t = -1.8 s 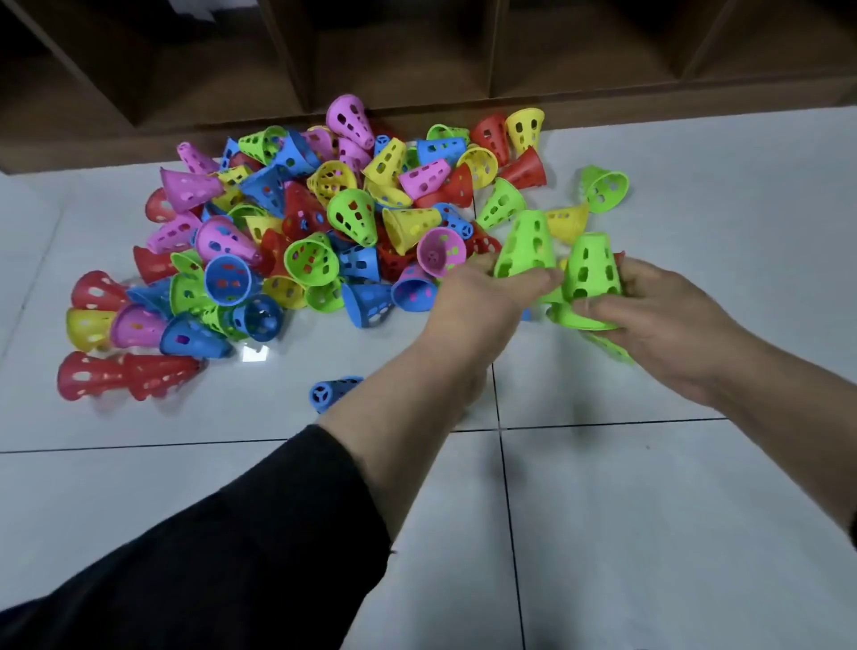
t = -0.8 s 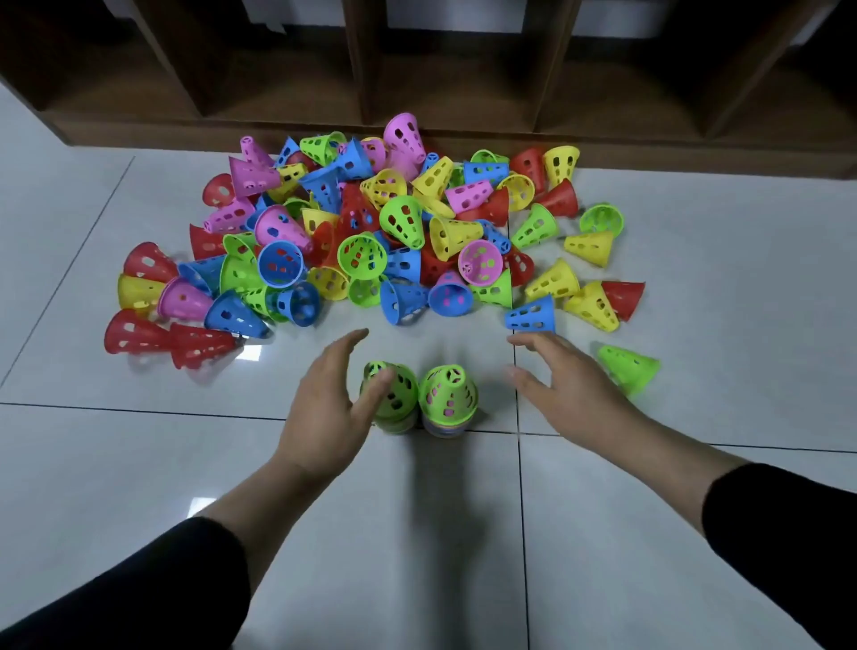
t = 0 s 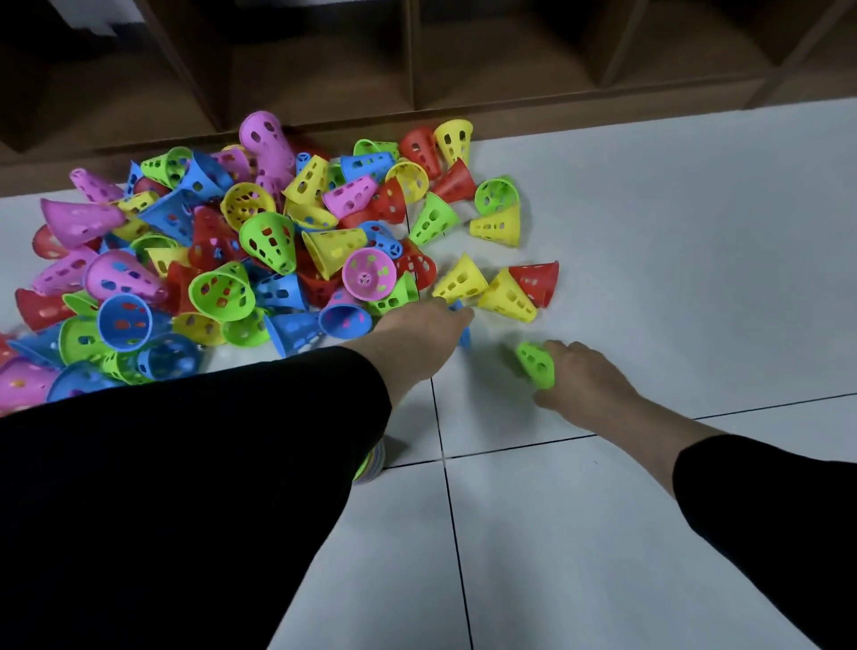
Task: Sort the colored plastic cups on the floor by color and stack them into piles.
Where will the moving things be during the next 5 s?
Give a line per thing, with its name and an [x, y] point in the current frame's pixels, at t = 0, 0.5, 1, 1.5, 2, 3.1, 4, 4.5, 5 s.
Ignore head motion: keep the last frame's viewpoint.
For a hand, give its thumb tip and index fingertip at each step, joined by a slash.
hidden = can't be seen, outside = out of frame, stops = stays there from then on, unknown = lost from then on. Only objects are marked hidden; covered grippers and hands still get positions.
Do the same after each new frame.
blue plastic cup: [462, 326] [401, 318] [207, 391] [130, 443] [136, 464] [95, 479] hidden hidden hidden
green plastic cup: [537, 365] [498, 347] [369, 344] [173, 358] [178, 436] [178, 436] hidden hidden hidden
blue plastic cup: [170, 358] [170, 358] [170, 358] [170, 358] [170, 358] [82, 368] [127, 482] stops
blue plastic cup: [291, 332] [291, 332] [291, 332] [291, 332] [291, 332] [233, 343] [170, 442] stops
blue plastic cup: [80, 381] [80, 381] [80, 381] [80, 381] [80, 381] [80, 381] [80, 381] [80, 381] [23, 447]
green plastic cup: [221, 293] [221, 293] [221, 293] [221, 293] [221, 293] [221, 293] [221, 293] [239, 306] [174, 333]
left hand: [433, 343]/[461, 307] [420, 336]/[400, 314] [220, 406]/[224, 341] [148, 456]/[137, 410] [175, 472]/[163, 425] [65, 397]/[57, 396] [105, 473]/[79, 421] [49, 408]/[44, 398] outside
right hand: [535, 398]/[548, 355] [484, 368]/[497, 332] [369, 369]/[382, 313] [211, 378]/[198, 323] [202, 403]/[201, 365] [225, 373]/[233, 348] [154, 380]/[160, 346] [261, 311]/[251, 306] [120, 362]/[142, 318]

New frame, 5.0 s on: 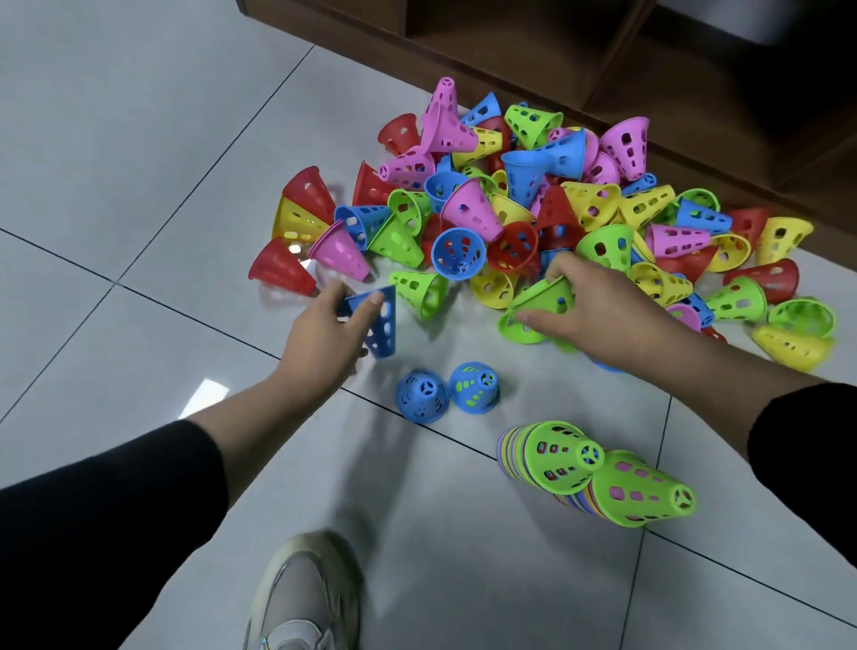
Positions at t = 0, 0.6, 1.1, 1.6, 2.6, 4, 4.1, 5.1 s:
blue plastic cup: [371, 322] [428, 399] [422, 395] [422, 395] hidden hidden hidden hidden
green plastic cup: [541, 304] [475, 386] [475, 386] [475, 386] hidden hidden hidden hidden
red plastic cup: [344, 302] [344, 302] [344, 302] [344, 302] [349, 417] [425, 405] stops
green plastic cup: [419, 291] [419, 291] [431, 298] [398, 310] [421, 398] hidden hidden hidden
green plastic cup: [520, 330] [520, 330] [518, 322] [519, 316] [476, 386] hidden hidden hidden
red plastic cup: [513, 247] [513, 247] [513, 247] [513, 247] [514, 310] [476, 389] stops
blue plastic cup: [458, 253] [458, 253] [458, 253] [458, 253] [458, 253] [458, 253] [432, 316] [426, 368]
yellow plastic cup: [493, 287] [493, 287] [493, 287] [493, 287] [493, 287] [493, 287] [493, 287] [489, 368]
left hand: [377, 292]/[361, 312] [441, 400]/[440, 341] [398, 321]/[431, 289] [407, 333]/[388, 304] [358, 464]/[378, 398] [425, 298]/[396, 283] [439, 288]/[396, 284] [449, 395]/[435, 350]
right hand: [515, 313]/[549, 286] [478, 373]/[491, 322] [510, 293]/[534, 314] [501, 332]/[513, 315] [508, 304]/[534, 277] [491, 279]/[501, 280] [487, 267]/[497, 286] [479, 387]/[487, 340]

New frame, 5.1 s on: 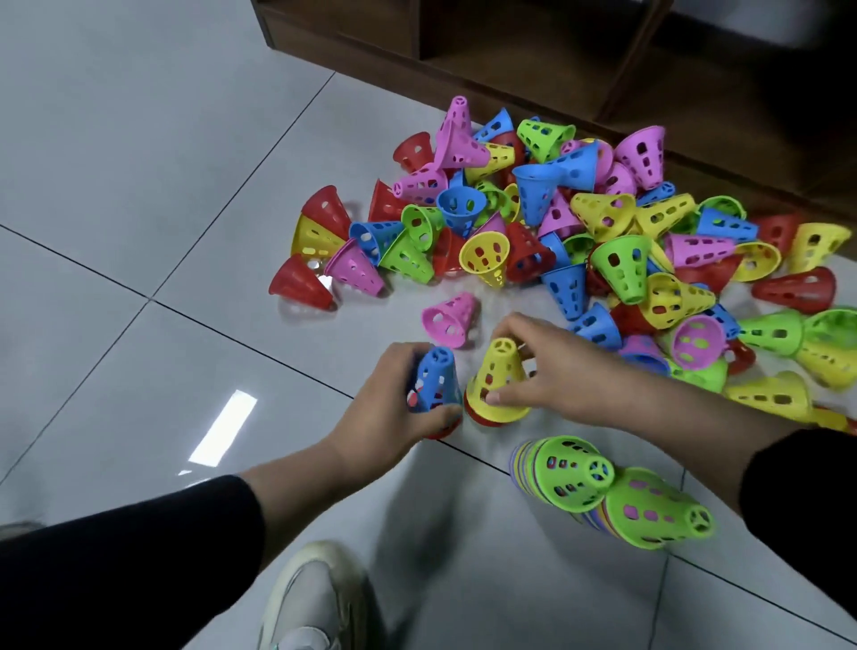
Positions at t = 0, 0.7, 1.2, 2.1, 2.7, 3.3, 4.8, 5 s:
blue plastic cup: [435, 381] [435, 412] [435, 412] [435, 412] hidden hidden hidden hidden
yellow plastic cup: [498, 382] [486, 399] [486, 399] [486, 399] hidden hidden hidden hidden
pink plastic cup: [354, 268] [354, 268] [364, 268] [410, 389] [434, 411] [434, 411] hidden hidden
pink plastic cup: [449, 320] [449, 320] [422, 296] [507, 375] [489, 397] [489, 397] hidden hidden
red plastic cup: [301, 283] [301, 283] [301, 283] [301, 283] [301, 283] [325, 303] [438, 414] [438, 414]
yellow plastic cup: [485, 256] [485, 256] [485, 256] [485, 256] [485, 256] [486, 257] [476, 384] [476, 384]
green plastic cup: [407, 257] [407, 257] [407, 257] [407, 257] [407, 257] [407, 257] [407, 257] [413, 281]
red plastic cup: [528, 255] [528, 255] [528, 255] [528, 255] [528, 255] [528, 255] [491, 280] [490, 281]
left hand: [455, 408]/[441, 363] [332, 290]/[322, 277] [349, 261]/[356, 268] [396, 409]/[429, 345] [324, 300]/[297, 269] [302, 295]/[306, 305] [396, 260]/[420, 236] [397, 265]/[414, 255]
right hand: [485, 401]/[493, 354] [466, 322]/[494, 314] [423, 265]/[447, 296] [491, 381]/[503, 345] [518, 356]/[527, 342] [495, 288]/[497, 275] [483, 251]/[500, 276] [474, 250]/[493, 272]

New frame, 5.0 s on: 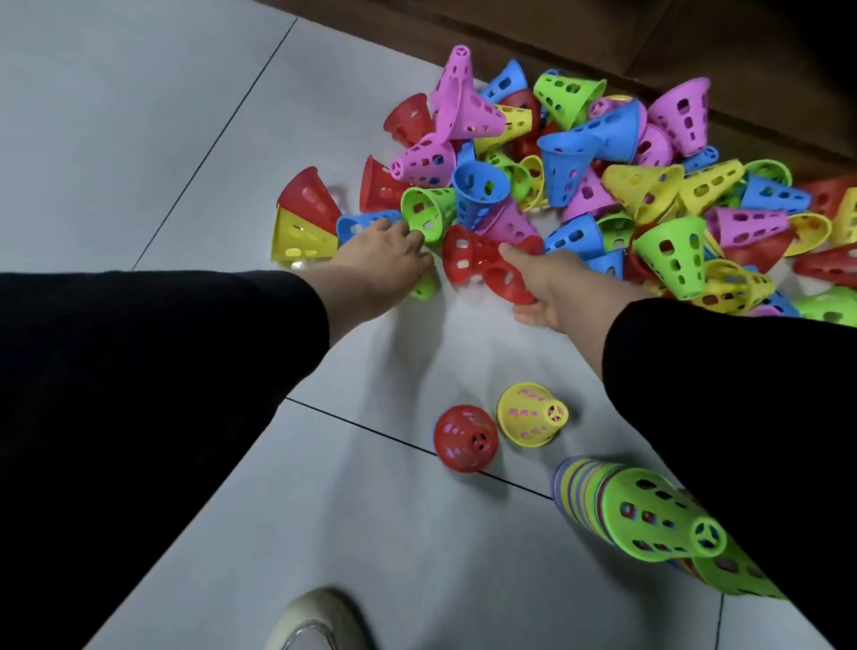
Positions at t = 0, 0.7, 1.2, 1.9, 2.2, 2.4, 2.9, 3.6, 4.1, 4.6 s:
green plastic cup: [424, 281] [480, 459] [480, 406] [468, 403] [468, 403] [468, 403] hidden hidden hidden hidden
red plastic cup: [512, 273] [558, 422] [528, 394] [533, 393] [533, 393] [533, 393] hidden hidden hidden hidden
blue plastic cup: [364, 225] [364, 225] [364, 225] [370, 232] [385, 275] [370, 311] [488, 397] [470, 409] stops
red plastic cup: [465, 255] [465, 255] [465, 255] [467, 259] [516, 261] [615, 300] [533, 393] stops
blue plastic cup: [479, 192] [479, 192] [479, 192] [479, 192] [479, 192] [479, 192] [479, 192] [471, 198] [446, 243] [471, 391]
blue plastic cup: [565, 163] [565, 163] [565, 163] [565, 163] [565, 163] [565, 163] [565, 163] [548, 202] [588, 214] [578, 383]
left hand: [403, 264]/[421, 248] [508, 489]/[494, 415] [486, 426]/[494, 381] [372, 247]/[374, 248] [351, 258]/[367, 270] [386, 282]/[352, 279] [502, 430]/[499, 343] [449, 226]/[454, 212] [450, 241]/[430, 243] [466, 423]/[488, 328]
right hand: [497, 239]/[516, 263] [561, 458]/[556, 387] [529, 411]/[531, 374] [490, 271]/[473, 253] [509, 267]/[541, 267] [574, 297]/[611, 275] [534, 386]/[537, 306] [587, 238]/[563, 209] [580, 206]/[604, 211] [562, 411]/[549, 331]

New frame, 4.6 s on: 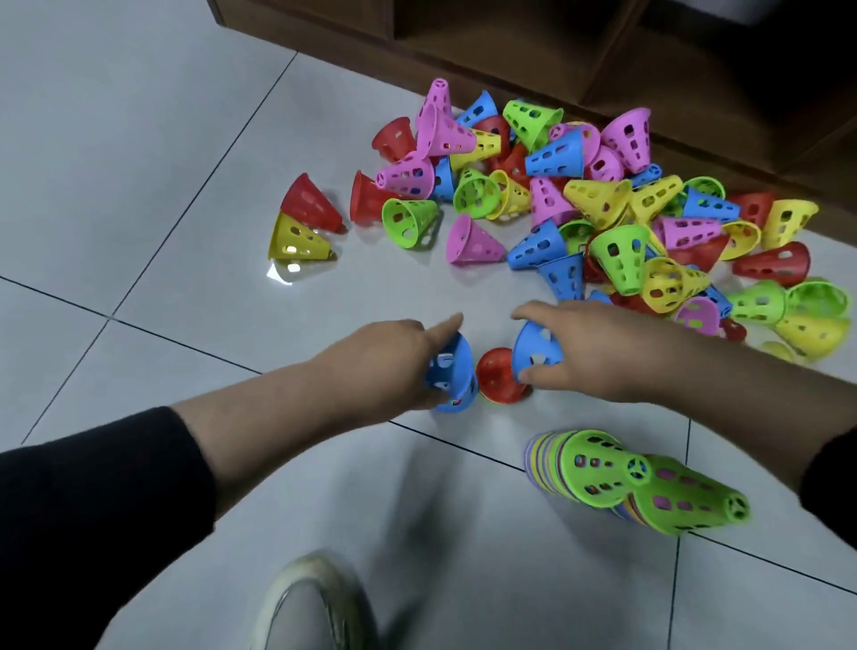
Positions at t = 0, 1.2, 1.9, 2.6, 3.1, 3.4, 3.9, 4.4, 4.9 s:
blue plastic cup: [534, 350] [500, 382] [500, 382] hidden hidden hidden hidden hidden hidden
green plastic cup: [408, 221] [432, 227] [458, 372] [447, 380] [447, 380] [447, 380] hidden hidden hidden
pink plastic cup: [473, 241] [478, 280] [516, 366] [509, 370] [509, 370] [509, 370] [509, 370] hidden hidden
yellow plastic cup: [297, 241] [297, 241] [297, 241] [297, 241] [309, 254] [314, 259] [445, 361] [449, 381] [449, 381]
red plastic cup: [368, 198] [368, 198] [368, 198] [368, 198] [353, 212] [378, 204] [551, 337] [510, 369] [510, 369]
red plastic cup: [311, 204] [311, 204] [311, 204] [311, 204] [311, 204] [311, 204] [311, 204] [311, 204] [312, 237]
left hand: [443, 389]/[461, 309] [438, 238]/[413, 203] [474, 413]/[472, 350] [287, 276]/[295, 242] [283, 259]/[297, 247] [305, 275]/[309, 240] [457, 380]/[450, 331] [368, 285]/[363, 237] [277, 232]/[294, 213]
right hand: [522, 375]/[513, 312] [478, 297]/[470, 259] [526, 387]/[533, 337] [417, 266]/[419, 212] [384, 222]/[350, 195] [374, 226]/[386, 216] [532, 360]/[537, 320] [456, 273]/[464, 244] [367, 187]/[377, 170]

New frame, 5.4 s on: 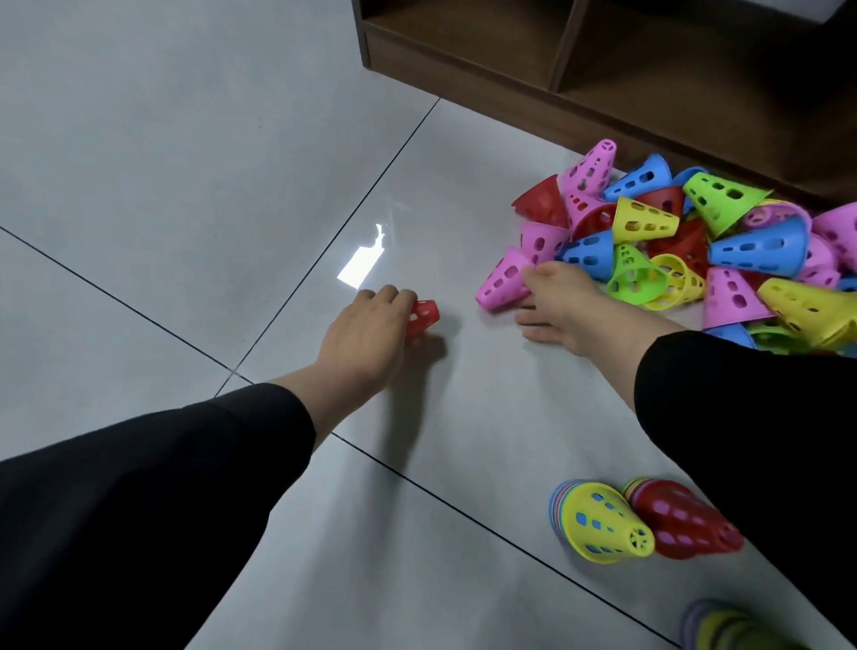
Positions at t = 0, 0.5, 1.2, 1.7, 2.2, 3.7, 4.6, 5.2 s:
red plastic cup: [420, 318] [571, 427] [622, 518] [595, 460] [595, 460] hidden hidden hidden
pink plastic cup: [506, 280] [766, 415] [681, 525] [667, 461] [667, 461] hidden hidden hidden
pink plastic cup: [542, 241] [542, 241] [542, 241] [542, 241] [555, 263] [682, 543] [713, 542] [732, 541]
blue plastic cup: [722, 352] [722, 352] [722, 352] [722, 352] [695, 351] [681, 468] stops
green plastic cup: [855, 400] [855, 400] [855, 400] [855, 400] [855, 400] [855, 400] [844, 425] [816, 405]
left hand: [413, 329]/[410, 304] [613, 463]/[585, 402] [654, 548]/[630, 521] [596, 380]/[568, 322] [546, 255]/[530, 237] [674, 498]/[694, 424] outside/[793, 388] outside/[816, 373]
right hand: [528, 267]/[518, 270] [718, 407]/[735, 357] [700, 545]/[700, 495] [698, 434]/[711, 386] [711, 364]/[710, 359] outside outside outside

